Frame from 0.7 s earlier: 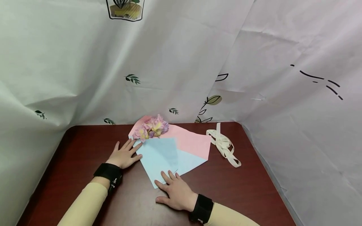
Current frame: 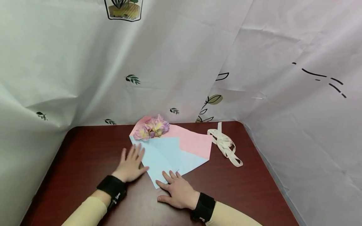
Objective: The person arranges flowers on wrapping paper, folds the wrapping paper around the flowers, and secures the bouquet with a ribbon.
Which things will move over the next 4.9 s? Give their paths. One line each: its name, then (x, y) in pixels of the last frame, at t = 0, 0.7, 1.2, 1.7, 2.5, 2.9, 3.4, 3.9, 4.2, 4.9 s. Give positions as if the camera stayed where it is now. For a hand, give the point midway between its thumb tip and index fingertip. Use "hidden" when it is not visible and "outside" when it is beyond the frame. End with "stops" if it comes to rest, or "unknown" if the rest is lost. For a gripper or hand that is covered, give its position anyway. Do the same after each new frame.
left hand: (147, 158) (161, 176) (160, 177) (172, 172) stops
right hand: (156, 192) (171, 180) (174, 173) (174, 174) (203, 157) (208, 157) (191, 162) (187, 162) (185, 163) (178, 167)

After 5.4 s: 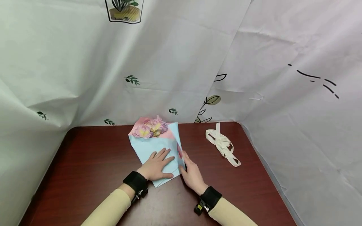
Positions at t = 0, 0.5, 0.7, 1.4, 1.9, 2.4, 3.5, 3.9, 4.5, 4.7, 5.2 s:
left hand: (173, 168) (173, 166) (174, 165) (170, 166) (156, 172) (157, 179) (155, 170) (153, 174) (169, 184) stops
right hand: (181, 159) (185, 161) (184, 152) (176, 165) (172, 166) (160, 170) (156, 172) (164, 169) (167, 166) (166, 157) (162, 141)

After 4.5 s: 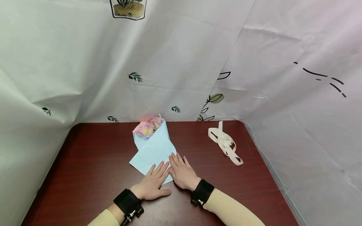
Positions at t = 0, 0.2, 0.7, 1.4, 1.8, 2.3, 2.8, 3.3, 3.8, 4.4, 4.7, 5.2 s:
flower bouquet in blue and pink wrapping paper: (156, 150) (156, 150) (156, 150) (156, 150) (156, 150) (163, 151) stops
left hand: (171, 181) (172, 183) (172, 184) (172, 184) (172, 183) (171, 185) (178, 197) (178, 198) (178, 197) (160, 185) (160, 189) (159, 192)
right hand: (169, 164) (168, 155) (164, 138) (164, 133) (173, 148) (177, 171) (180, 164) (178, 141) (178, 141) (178, 167) (159, 174) (162, 177)

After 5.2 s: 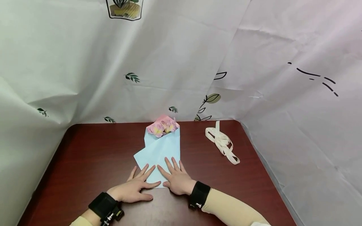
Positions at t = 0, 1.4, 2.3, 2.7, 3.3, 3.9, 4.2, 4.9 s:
left hand: (156, 192) (150, 151) (172, 184) (171, 185) (147, 164) (141, 165) (153, 169) (155, 173)
right hand: (160, 177) (167, 178) (176, 149) (176, 135) (175, 153) unknown

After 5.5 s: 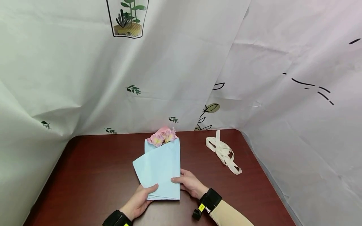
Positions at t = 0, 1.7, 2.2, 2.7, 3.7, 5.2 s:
flower bouquet in blue and pink wrapping paper: (162, 165) hidden (78, 179) (80, 179) (91, 180) (80, 183)
right hand: (171, 177) (163, 177) (173, 173) (175, 172) (178, 170) (215, 146)

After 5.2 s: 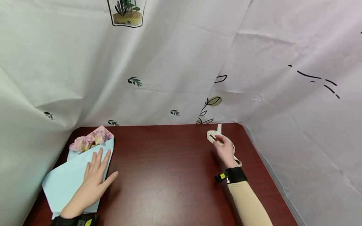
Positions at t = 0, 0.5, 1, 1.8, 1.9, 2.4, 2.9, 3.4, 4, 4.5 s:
cream ribbon: (224, 144) (222, 142) (191, 140) (187, 153) (183, 153) (178, 140) (184, 157) (187, 151) (192, 144) (187, 153)
right hand: (215, 140) (225, 151) (200, 139) (175, 153) (179, 152) (208, 140) (191, 157) (213, 154) (247, 145) (232, 150)

